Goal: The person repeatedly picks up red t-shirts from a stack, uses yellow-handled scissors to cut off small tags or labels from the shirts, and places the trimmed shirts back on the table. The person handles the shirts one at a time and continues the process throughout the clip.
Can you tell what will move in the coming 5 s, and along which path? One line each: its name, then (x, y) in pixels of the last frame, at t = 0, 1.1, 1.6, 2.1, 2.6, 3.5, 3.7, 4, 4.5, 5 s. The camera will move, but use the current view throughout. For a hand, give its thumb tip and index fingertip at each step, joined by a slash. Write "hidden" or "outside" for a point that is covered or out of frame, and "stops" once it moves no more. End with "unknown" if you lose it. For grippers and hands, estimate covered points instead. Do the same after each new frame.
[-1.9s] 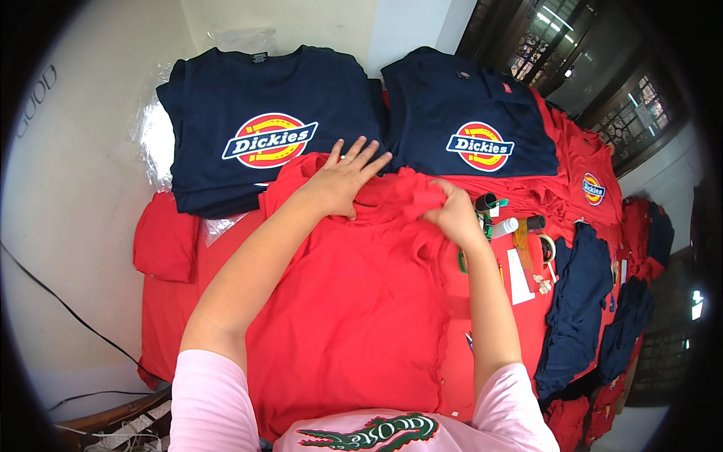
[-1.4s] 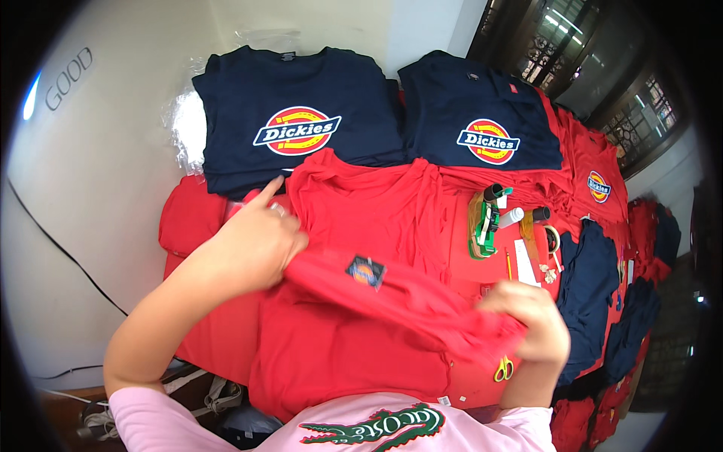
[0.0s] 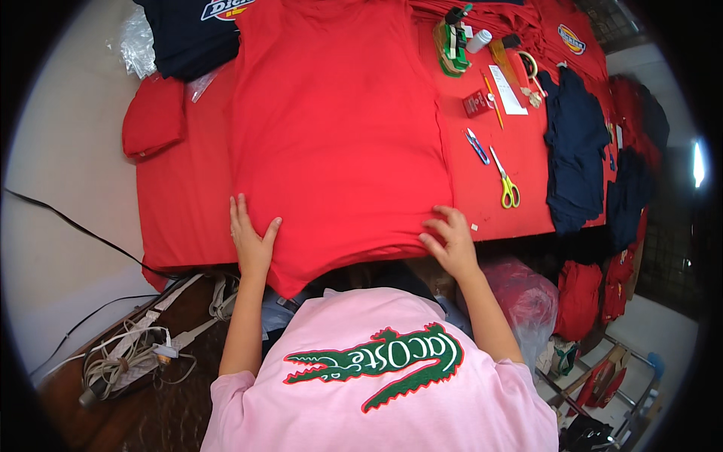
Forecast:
yellow-handled scissors: (506, 182) (506, 182) (506, 182) (506, 182) (501, 186) (472, 166) (476, 159) (459, 176) (435, 187) (449, 204)
stack of red t-shirts: (341, 153) (335, 142) (341, 110) (339, 119) stops
red t-shirt: (341, 147) (335, 137) (342, 102) (341, 113) (341, 113) (341, 113) (340, 122) (328, 111) (328, 112) (334, 114)
left hand: (277, 219)/(238, 197) (252, 187)/(227, 185) (267, 100)/(253, 110) (308, 148)/(280, 121) (385, 233)/(386, 217) (387, 229)/(385, 224) (381, 226)/(377, 223) (332, 198)/(325, 196) (379, 179)/(370, 165) (405, 206)/(387, 181)
right hand: (424, 241)/(431, 219) (427, 149)/(434, 147) (414, 110)/(428, 114) (474, 170)/(483, 158) (505, 203)/(511, 196) (472, 188)/(464, 184) (474, 184)/(468, 180) (459, 195)/(453, 190) (451, 204)/(451, 196) (465, 222)/(463, 202)

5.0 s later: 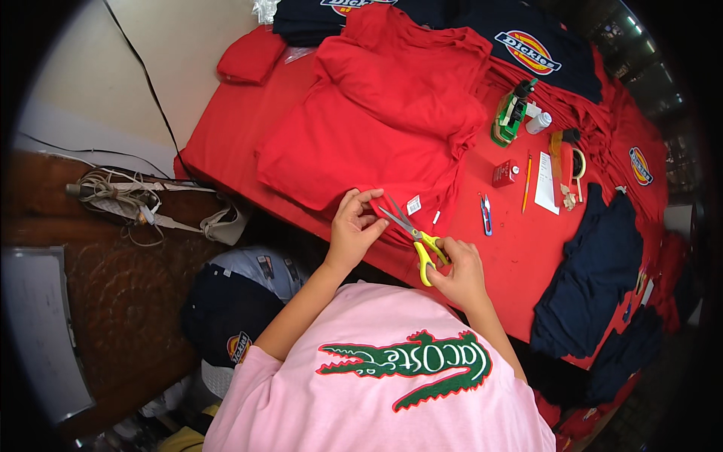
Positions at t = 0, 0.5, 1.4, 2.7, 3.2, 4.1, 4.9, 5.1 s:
yellow-handled scissors: (418, 237) (414, 232) (410, 231) (405, 240) (399, 236) (419, 230) (446, 219) (386, 221)
left hand: (383, 221)/(378, 191) (391, 226)/(377, 178) (388, 227)/(367, 181) (373, 221)/(356, 188) (376, 228)/(351, 191) (273, 178)/(247, 158) (261, 182)/(259, 170) (260, 182)/(256, 173)
right hand: (428, 266)/(437, 248) (423, 262)/(432, 244) (422, 257)/(429, 245) (418, 262)/(425, 250) (414, 258)/(419, 251) (429, 252)/(435, 244) (426, 233)/(442, 231) (374, 243)/(409, 227)

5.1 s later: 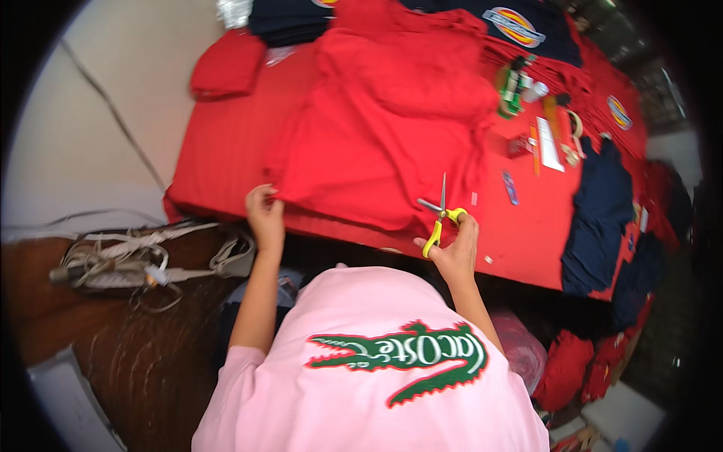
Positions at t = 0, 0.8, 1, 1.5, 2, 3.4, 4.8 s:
yellow-handled scissors: (441, 215) (520, 231) (520, 230) (516, 221) (523, 225) stops
red t-shirt: (390, 124) (393, 136) (391, 135) (401, 124) (402, 121) (407, 115) (399, 119)
left hand: (278, 201)/(273, 192) (273, 193)/(267, 187) (273, 194)/(267, 188) (265, 199)/(260, 192) (267, 192)/(260, 187) (312, 188)/(289, 170) (302, 203)/(274, 171)
right hand: (423, 237)/(455, 215) (505, 240)/(512, 236) (505, 241)/(510, 237) (513, 239)/(521, 239) (555, 191)/(557, 193) (572, 164)/(579, 161) (293, 177)/(305, 183)

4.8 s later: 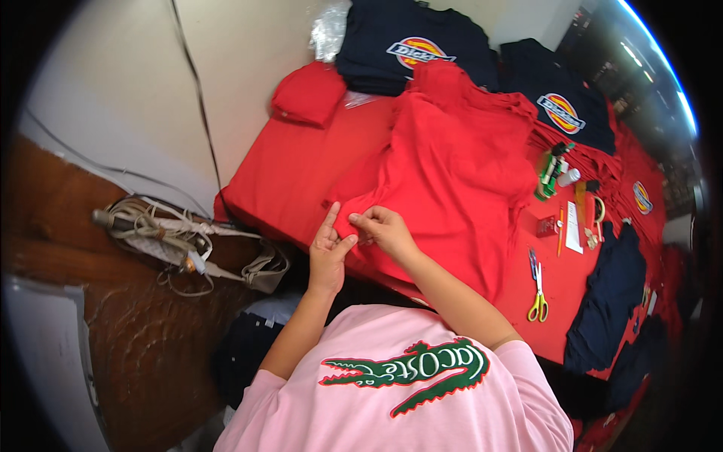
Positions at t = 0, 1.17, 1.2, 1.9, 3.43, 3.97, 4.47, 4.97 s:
red t-shirt: (452, 186) (459, 184) (466, 183) (221, 138) (273, 189) (249, 195) (257, 196) (257, 196)
left hand: (356, 240)/(336, 206) (400, 140)/(410, 141) (394, 137)/(407, 136) (155, 213)/(148, 193) (243, 196)/(237, 191) (297, 194)/(274, 179) (323, 206)/(330, 187) (304, 182)/(308, 177)
right hand: (352, 215)/(361, 224) (562, 230)/(555, 218) (574, 235)/(567, 219) (474, 40)/(460, 43) (483, 436)/outside unknown

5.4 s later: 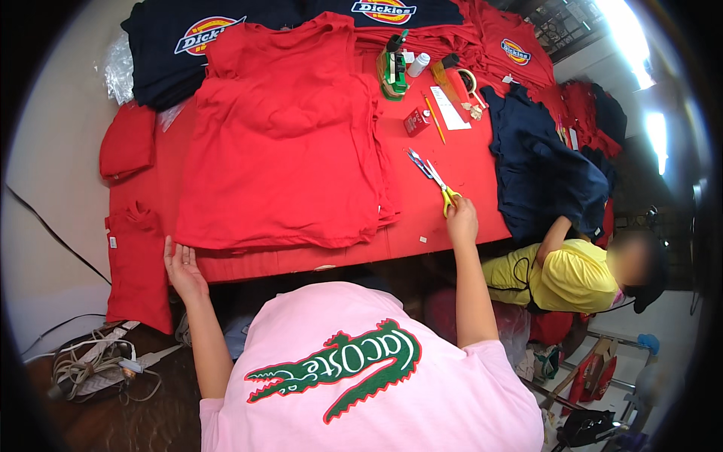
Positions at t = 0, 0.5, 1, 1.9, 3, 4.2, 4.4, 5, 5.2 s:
yellow-handled scissors: (444, 190) (422, 185) (282, 225) (285, 234) (291, 234) (276, 230) (328, 211) (429, 194) (430, 199)
red t-shirt: (288, 141) (281, 149) (272, 145) (278, 144) (284, 144) (284, 140) (276, 146) (285, 147) (286, 152)
left hand: (177, 247)/(171, 236) (245, 229)/(210, 192) (231, 219)/(206, 194) (248, 226)/(221, 195) (263, 229)/(232, 196) (245, 230)/(216, 204) (188, 241)/(170, 226) (194, 251)/(184, 237) (189, 251)/(180, 239)
right hand: (447, 208)/(452, 198) (412, 211)/(408, 206) (301, 249)/(316, 232) (310, 252)/(319, 235) (307, 257)/(327, 248) (300, 247)/(316, 239) (329, 220)/(342, 219) (424, 208)/(434, 215) (431, 216)/(444, 213)

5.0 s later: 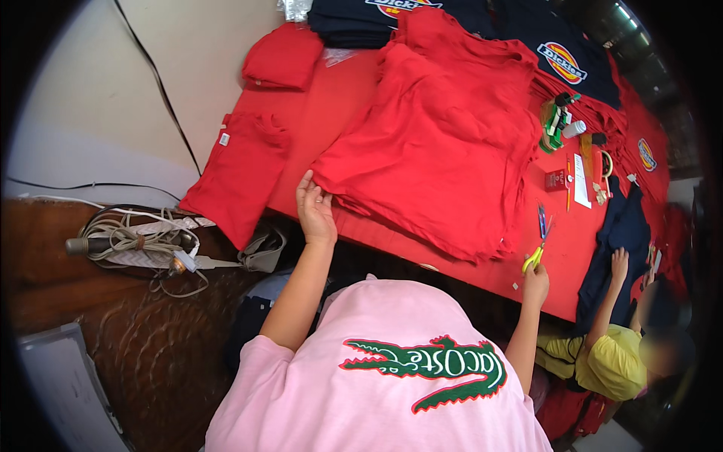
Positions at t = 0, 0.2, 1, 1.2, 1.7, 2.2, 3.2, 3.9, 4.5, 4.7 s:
yellow-handled scissors: (539, 249) (537, 253) (550, 251) (550, 251) (550, 251) (543, 256) (520, 232) (517, 241) stops
red t-shirt: (441, 141) (436, 145) (433, 148) (444, 140) (470, 108) stops
red t-shirt: hidden hidden hidden hidden (452, 184) (442, 182) (445, 169) (455, 168) stops
left hand: (315, 188)/(309, 170) (309, 185)/(303, 170) (287, 190)/(291, 177) (294, 149)/(298, 144) (442, 201)/(445, 190) (448, 225)/(447, 224) (471, 208)/(470, 182) (482, 227)/(477, 180) (481, 223)/(473, 180) (481, 226)/(471, 182)
right hand: (527, 258)/(530, 269) (527, 267)/(538, 271) (497, 274)/(493, 281) (524, 246)/(517, 254) (555, 237)/(556, 232) (524, 273)/(534, 273) (498, 258)/(512, 251) (493, 263)/(508, 257) stops

